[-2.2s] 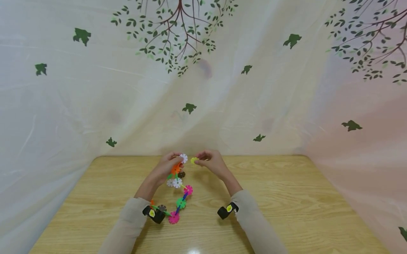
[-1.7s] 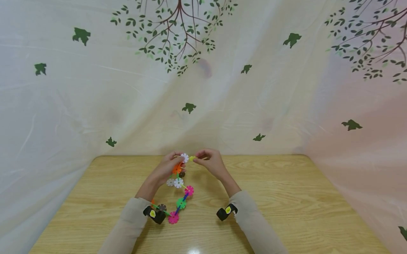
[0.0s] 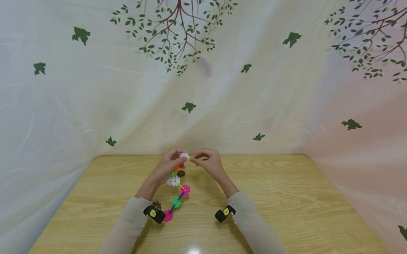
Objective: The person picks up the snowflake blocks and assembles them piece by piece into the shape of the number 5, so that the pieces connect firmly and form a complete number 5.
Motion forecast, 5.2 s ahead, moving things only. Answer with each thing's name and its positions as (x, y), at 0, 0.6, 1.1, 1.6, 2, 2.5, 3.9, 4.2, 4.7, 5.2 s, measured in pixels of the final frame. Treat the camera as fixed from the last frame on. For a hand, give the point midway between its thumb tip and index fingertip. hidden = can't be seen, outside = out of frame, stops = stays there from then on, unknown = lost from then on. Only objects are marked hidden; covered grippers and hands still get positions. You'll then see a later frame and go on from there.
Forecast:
multicolored snowflake block assembly: (175, 181) (167, 180) (163, 179) (163, 180) (165, 180) stops
yellow snowflake block: (191, 158) (186, 158) stops
brown snowflake block: (181, 174) (181, 174) (181, 174) (180, 174) (184, 175) (191, 171) (189, 158) stops
left hand: (187, 156) (180, 154) (178, 155) (178, 156) (178, 155) (179, 155) (180, 156) stops
right hand: (192, 159) (192, 165) (187, 173) (181, 173) (186, 175) (192, 169) (192, 157) stops

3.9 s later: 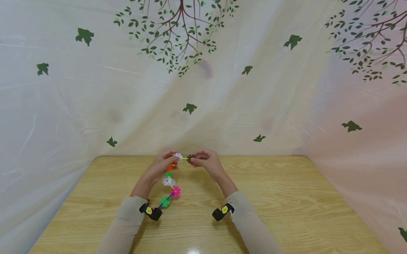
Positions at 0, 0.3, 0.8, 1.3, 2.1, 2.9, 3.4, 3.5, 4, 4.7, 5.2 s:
multicolored snowflake block assembly: (167, 181) (168, 181) (166, 181) (167, 181) (166, 181) (164, 181) (159, 180) (156, 180) (153, 180) (153, 182) (158, 181)
brown snowflake block: (190, 159) (190, 159) (190, 161) (190, 161) (189, 162) (187, 160) (181, 158) (179, 157) (175, 157) (175, 157) (176, 153)
white snowflake block: (173, 183) (173, 183) (173, 183) (173, 183) (173, 183) (173, 183) (173, 183) (173, 183) (173, 183) (175, 185) (182, 184)
left hand: (181, 156) (183, 156) (183, 157) (184, 157) (184, 158) (182, 157) (177, 157) (175, 155) (172, 154) (172, 154) (173, 150)
right hand: (193, 158) (192, 157) (192, 159) (193, 158) (192, 159) (190, 158) (185, 159) (184, 162) (176, 180) (175, 186) (182, 184)

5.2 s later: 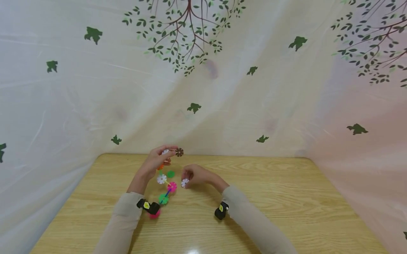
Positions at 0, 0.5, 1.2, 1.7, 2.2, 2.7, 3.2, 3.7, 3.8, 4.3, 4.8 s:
multicolored snowflake block assembly: (162, 179) (175, 179) (178, 182) (178, 183) (178, 186) (178, 188) (179, 188) (180, 188) (180, 188) (177, 187) (171, 188)
white snowflake block: (185, 183) (192, 176) (196, 154) (193, 154) (191, 156) (192, 158) (191, 158) (191, 157) (191, 157) (190, 158) (184, 158)
left hand: (177, 150) (180, 147) (184, 150) (185, 151) (186, 154) (186, 156) (187, 156) (187, 155) (187, 156) (186, 156) (180, 156)
right hand: (185, 183) (192, 176) (196, 153) (195, 155) (192, 156) (192, 158) (193, 158) (192, 157) (191, 158) (190, 159) (189, 164)

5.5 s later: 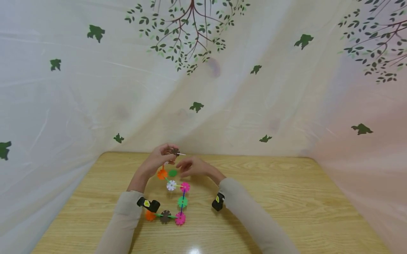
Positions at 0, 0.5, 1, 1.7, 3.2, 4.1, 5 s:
multicolored snowflake block assembly: (171, 186) (171, 185) (172, 185) (176, 188) (187, 188) stops
white snowflake block: (182, 154) (181, 153) (182, 154) (186, 154) (193, 154) stops
green snowflake block: (173, 173) (173, 173) (177, 173) (194, 177) (199, 155) stops
left hand: (178, 153) (177, 152) (178, 152) (185, 152) (191, 153) stops
right hand: (180, 172) (174, 173) (178, 174) (195, 176) (201, 153) stops

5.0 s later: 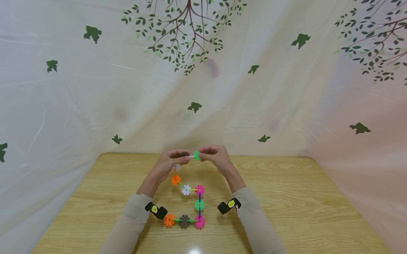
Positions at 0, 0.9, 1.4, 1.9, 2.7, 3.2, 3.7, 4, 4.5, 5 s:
multicolored snowflake block assembly: (186, 190) (184, 191) (185, 194) (188, 195) (195, 187) (198, 183) stops
yellow snowflake block: hidden hidden hidden hidden (197, 158) (201, 156) (203, 157) (205, 157) (211, 158) (217, 162)
brown snowflake block: hidden hidden hidden hidden (201, 154) (205, 152) (208, 153) (210, 154) (217, 156) (223, 162)
white snowflake block: (191, 157) (190, 157) (193, 161) (197, 162) (207, 156) (212, 154) (214, 155) (216, 156) (223, 159) (228, 166)
green snowflake block: (197, 156) (195, 157) (199, 162) (203, 162) (213, 157) (217, 155) (219, 156) (221, 158) (227, 163) (232, 170)
left hand: (190, 155) (189, 156) (192, 160) (195, 160) (181, 169) (178, 194) (179, 204) (178, 201) (175, 192) (174, 181)
right hand: (199, 153) (199, 156) (201, 159) (204, 159) (215, 155) (219, 153) (221, 154) (223, 156) (228, 161) (233, 170)

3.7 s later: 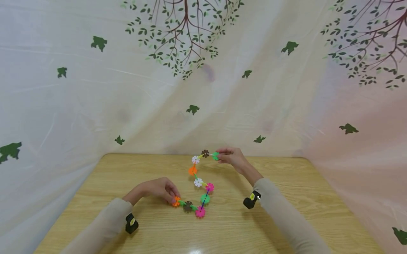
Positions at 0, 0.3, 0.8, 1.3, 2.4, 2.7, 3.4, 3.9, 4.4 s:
yellow snowflake block: (200, 157) (203, 157) (208, 157) (214, 161) (220, 173) (221, 176) (220, 178) stops
brown snowflake block: (205, 153) (207, 154) (214, 156) (220, 162) (225, 177) (224, 180) (224, 183) stops
white snowflake block: (211, 155) (213, 155) (219, 159) (224, 165) (226, 181) (225, 185) (223, 188) stops
green snowflake block: (216, 156) (218, 158) (224, 162) (228, 169) (227, 187) (226, 190) (223, 194) stops
left hand: (177, 201) (176, 198) (173, 189) (173, 179) (176, 163) stops
right hand: (217, 154) (219, 156) (225, 160) (229, 169) (229, 186) (229, 190) (226, 194) (225, 196) (229, 186)

